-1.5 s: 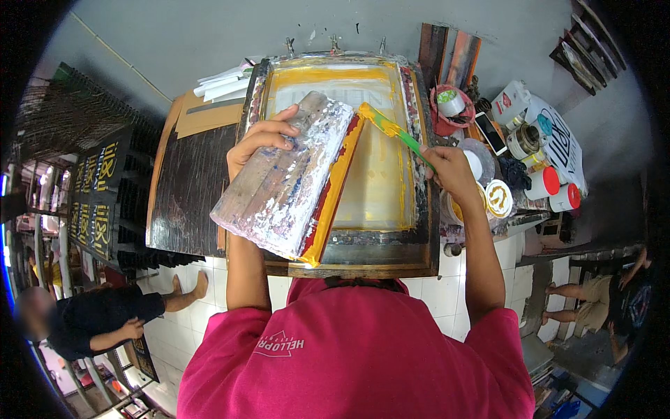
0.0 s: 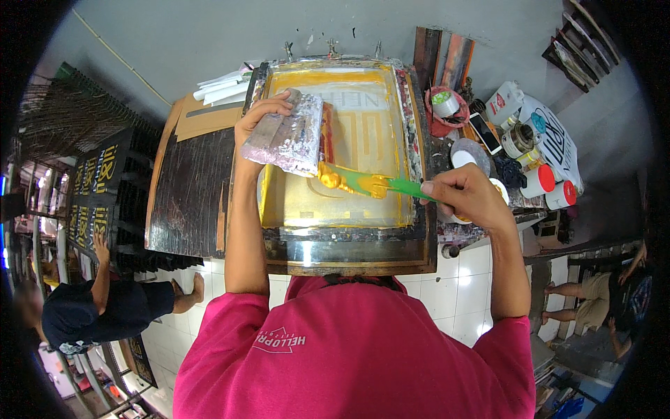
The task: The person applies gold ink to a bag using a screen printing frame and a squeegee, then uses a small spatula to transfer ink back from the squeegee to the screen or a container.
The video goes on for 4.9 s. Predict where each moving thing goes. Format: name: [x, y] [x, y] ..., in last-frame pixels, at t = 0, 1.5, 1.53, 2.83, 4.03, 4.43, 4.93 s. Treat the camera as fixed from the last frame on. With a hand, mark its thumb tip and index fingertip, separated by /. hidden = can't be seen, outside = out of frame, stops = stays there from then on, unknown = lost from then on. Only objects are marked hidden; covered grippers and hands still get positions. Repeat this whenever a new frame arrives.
paint-stained wooden squeegee: [287, 134] [291, 123] [289, 122] [275, 133] [314, 122] [324, 119] [301, 117]
green ink spatula: [381, 184] [389, 164] [384, 168] [495, 218] [412, 217] [402, 175] [407, 207]
left hand: [293, 125]/[289, 112] [272, 122]/[274, 109] [271, 123]/[271, 109] [249, 132]/[246, 120] [295, 136]/[293, 115] [314, 149]/[306, 123] [282, 129]/[278, 111]
right hand: [427, 184]/[438, 207] [417, 189]/[413, 184] [415, 193]/[411, 189] [500, 245]/[505, 237] [436, 238]/[431, 247] [427, 197]/[422, 214] [429, 239]/[426, 241]

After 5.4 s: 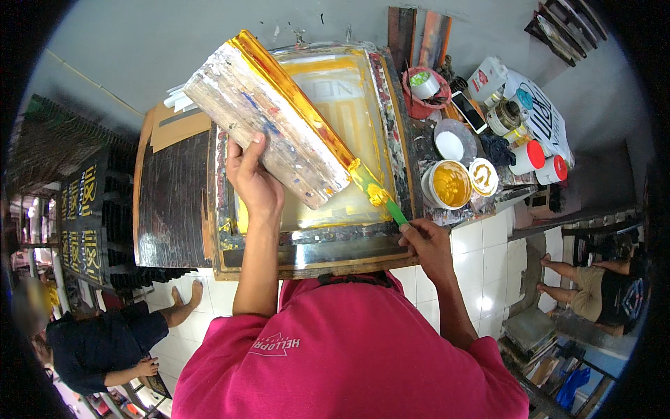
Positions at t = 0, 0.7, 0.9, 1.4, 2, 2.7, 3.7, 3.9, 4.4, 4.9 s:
paint-stained wooden squeegee: [271, 118] [272, 107] [264, 116] [268, 120] [229, 125] [241, 193] [250, 166] [247, 161] [245, 152] [214, 98]
green ink spatula: [381, 197] [356, 106] [380, 67] [394, 75] [438, 82] [350, 125] [332, 152] [336, 166] [354, 185] [388, 121]
left hand: [259, 136]/[251, 117] [281, 151]/[259, 124] [274, 160]/[253, 136] [263, 166]/[245, 146] [238, 159]/[223, 142] [233, 190]/[228, 178] [246, 161]/[238, 157] [245, 156]/[238, 151] [243, 149]/[236, 141] [219, 127]/[204, 109]
right hand: [406, 227]/[403, 232] [390, 157]/[381, 164] [420, 135]/[407, 140] [455, 129]/[442, 132] [473, 136]/[455, 135] [386, 140]/[390, 150] [374, 155]/[389, 165] [383, 169]/[399, 178] [409, 190]/[411, 189] [422, 157]/[412, 149]

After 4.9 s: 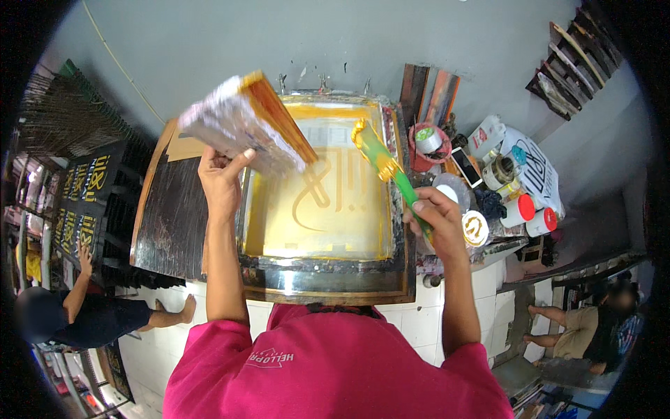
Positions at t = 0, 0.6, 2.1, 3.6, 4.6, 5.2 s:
paint-stained wooden squeegee: [246, 125] [320, 166] [301, 139] [332, 178] [320, 172] [317, 171]
green ink spatula: [392, 171] [360, 176] [374, 212] [427, 200] [398, 197] [388, 200]
left hand: [246, 152]/[235, 133] [283, 140]/[299, 136] [280, 161]/[271, 138] [296, 154]/[310, 149] [279, 152]/[292, 144] [277, 152]/[288, 143]
right hand: [417, 203]/[410, 197] [363, 198]/[370, 182] [402, 237]/[399, 241] [420, 249]/[427, 234] [383, 245]/[394, 229] [379, 245]/[391, 229]

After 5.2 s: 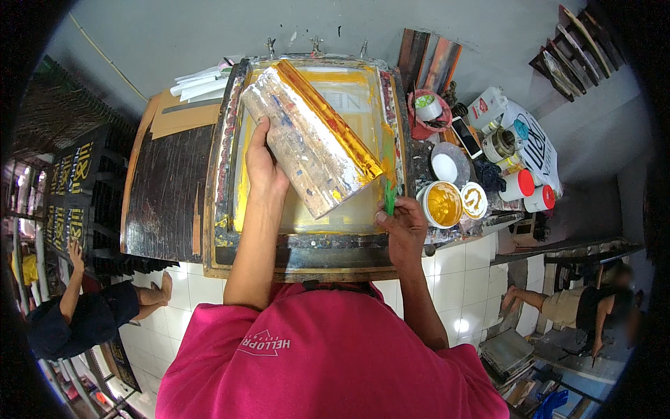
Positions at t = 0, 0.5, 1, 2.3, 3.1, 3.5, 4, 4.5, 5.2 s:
green ink spatula: [389, 170] [398, 168] [394, 166] [381, 163] [382, 162] [372, 157] [368, 152] [370, 170] [370, 151]
left hand: [266, 119]/[279, 109] [264, 119]/[279, 109] [266, 119]/[280, 110] [262, 123]/[275, 112] [260, 126]/[272, 115] stops
right hand: [380, 218]/[393, 201] [384, 219]/[395, 202] [382, 219]/[391, 201] [371, 218]/[382, 198] [375, 210]/[386, 192] [374, 214]/[386, 197] [376, 193]/[386, 186] [376, 199]/[385, 195] [369, 201]/[380, 194]

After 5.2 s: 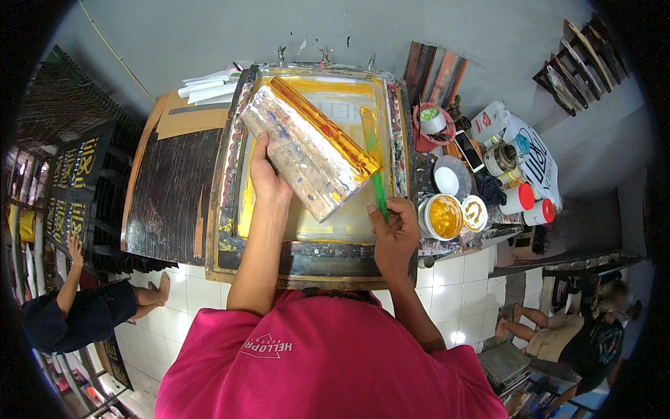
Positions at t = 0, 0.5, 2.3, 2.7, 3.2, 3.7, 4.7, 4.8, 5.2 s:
paint-stained wooden squeegee: [310, 147] [306, 146] [300, 126] [295, 124] [225, 124] [227, 140] [236, 157] stops
green ink spatula: [375, 162] [381, 160] [373, 196] [384, 203] [455, 233] [460, 233] [386, 194] stops
left hand: [265, 134]/[278, 123] [260, 133]/[273, 121] [271, 99]/[285, 96] [260, 98]/[271, 95] [193, 108]/[195, 100] [204, 113]/[202, 106] [229, 130]/[225, 123] stops
right hand: [372, 212]/[383, 206] [372, 212]/[381, 206] [403, 212]/[403, 209] [413, 223]/[409, 223] [465, 260]/[468, 254] [466, 262]/[468, 257] [393, 234]/[393, 220] [390, 232]/[391, 218] [384, 228]/[392, 217]

